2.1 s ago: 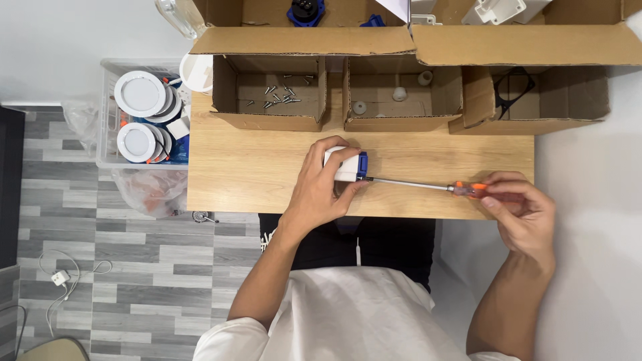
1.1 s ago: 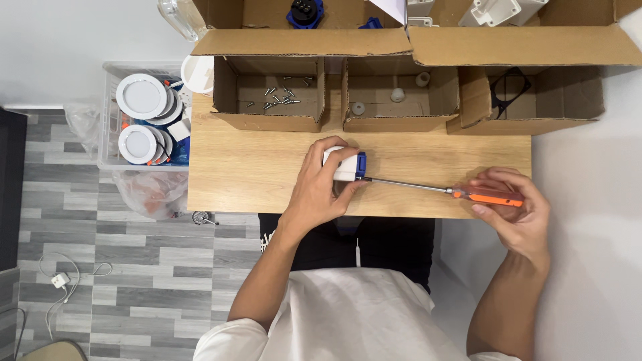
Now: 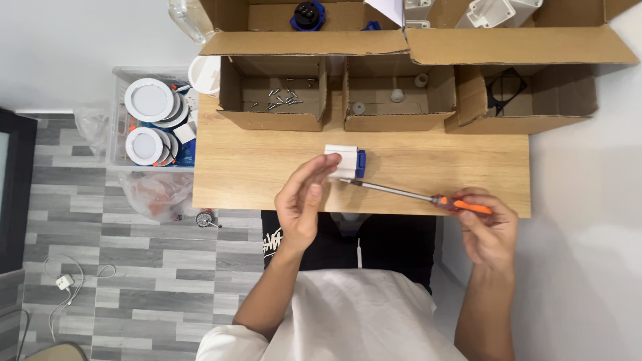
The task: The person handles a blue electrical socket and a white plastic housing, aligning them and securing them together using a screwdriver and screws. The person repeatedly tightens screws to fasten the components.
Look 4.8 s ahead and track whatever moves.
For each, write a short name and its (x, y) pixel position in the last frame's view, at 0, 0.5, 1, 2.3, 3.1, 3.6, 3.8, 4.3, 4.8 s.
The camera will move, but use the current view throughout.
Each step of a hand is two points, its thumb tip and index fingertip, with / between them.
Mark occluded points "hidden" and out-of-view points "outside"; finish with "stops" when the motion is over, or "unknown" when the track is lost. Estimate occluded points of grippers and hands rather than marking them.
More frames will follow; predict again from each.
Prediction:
orange-handled screwdriver: (423, 198) (398, 199) (430, 195) (467, 179) (445, 190) (440, 189) stops
small silver screw: (344, 180) (314, 182) (293, 101) hidden hidden hidden hidden hidden hidden
left hand: (319, 184)/(326, 158) (312, 184)/(321, 170) (295, 109)/(289, 107) (358, 191)/(356, 161) (364, 184)/(362, 164) stops
right hand: (462, 211)/(468, 199) (433, 213)/(434, 199) (461, 214)/(465, 200) (522, 197)/(518, 192) (496, 197)/(492, 195) (490, 190)/(482, 192) (484, 191)/(475, 191) (466, 202)/(472, 198) (473, 195)/(472, 189)

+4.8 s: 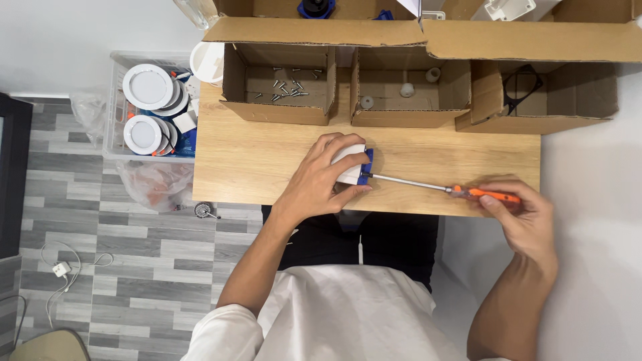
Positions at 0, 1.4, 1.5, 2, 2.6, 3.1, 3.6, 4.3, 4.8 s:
right hand: (482, 197)/(481, 191) (485, 189)/(486, 187) (485, 195)/(491, 187) (487, 190)/(474, 193) (488, 205)/(483, 187) (485, 203)/(488, 194) (487, 197)/(480, 198) (478, 211)/(486, 189) (478, 208)/(488, 198)

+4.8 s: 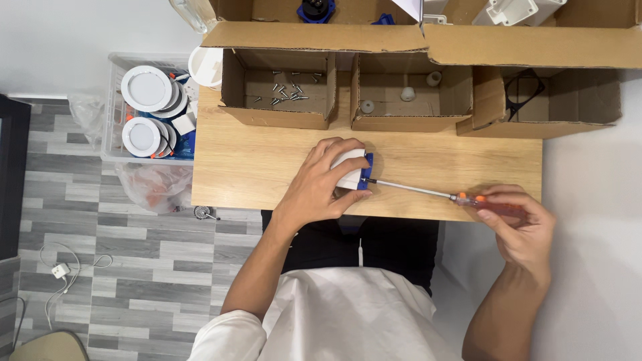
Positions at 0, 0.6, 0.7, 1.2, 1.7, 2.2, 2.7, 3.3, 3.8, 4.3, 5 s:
orange-handled screwdriver: (448, 196) (449, 199) (449, 197) (450, 194) (452, 198) (444, 204) (449, 207) (457, 203) (470, 199) (457, 197) (449, 205)
small silver screw: (365, 179) (365, 181) (365, 181) (366, 180) (366, 181) (364, 191) (337, 149) (301, 95) hidden hidden hidden
left hand: (370, 192)/(367, 167) (371, 192)/(367, 167) (370, 192)/(367, 167) (371, 192)/(367, 167) (370, 192)/(367, 164) (366, 195)/(371, 179) (336, 166)/(341, 172) (305, 99)/(304, 87) (371, 194)/(364, 147) (371, 190)/(364, 157) (369, 197)/(364, 181)
right hand: (480, 213)/(489, 203) (480, 212)/(490, 200) (477, 214)/(491, 202) (487, 202)/(493, 195) (487, 213)/(499, 206) (481, 221)/(493, 213) (487, 224)/(497, 217) (495, 223)/(504, 216) (523, 215)/(514, 208) (512, 211)/(505, 208) (502, 214)/(499, 211)

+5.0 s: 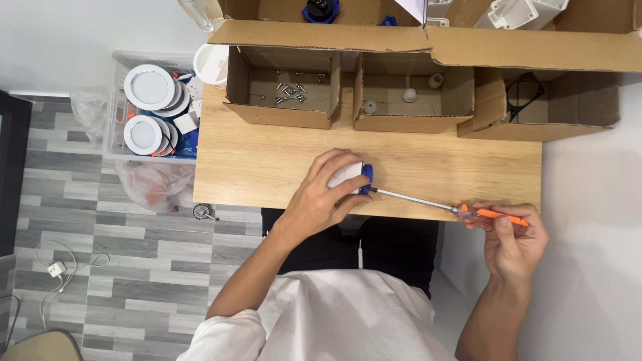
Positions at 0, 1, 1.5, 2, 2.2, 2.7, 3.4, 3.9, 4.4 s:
left hand: (371, 198)/(366, 182) (369, 197)/(369, 183) (368, 196)/(369, 183) (367, 197)/(368, 184) (366, 195)/(369, 184) (359, 192)/(369, 184) stops
right hand: (502, 217)/(499, 214) (486, 203)/(475, 229) (481, 221)/(485, 206) (490, 211)/(480, 205) (487, 210)/(481, 205) (490, 212)/(485, 194) (478, 220)/(490, 202) (489, 213)/(497, 205) (494, 204)/(485, 201)

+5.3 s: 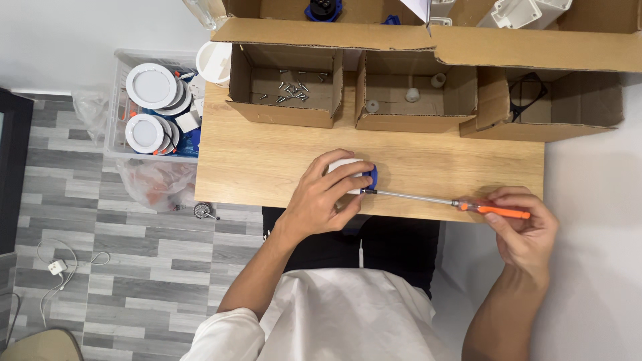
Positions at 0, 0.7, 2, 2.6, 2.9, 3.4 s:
orange-handled screwdriver: (448, 202) (448, 203) (450, 207) (457, 206) stops
small silver screw: (364, 191) (363, 191) (365, 192) (370, 189) (371, 193) (314, 93)
left hand: (362, 189)/(369, 182) (360, 190)/(368, 182) (363, 188)/(369, 182) (368, 188)/(368, 186) (368, 193)/(368, 192) (314, 92)/(311, 94)
right hand: (487, 215)/(501, 204) (486, 215)/(492, 205) (492, 213)/(491, 206) (497, 222)/(507, 216) (505, 225)/(517, 220) (506, 223)/(517, 222)

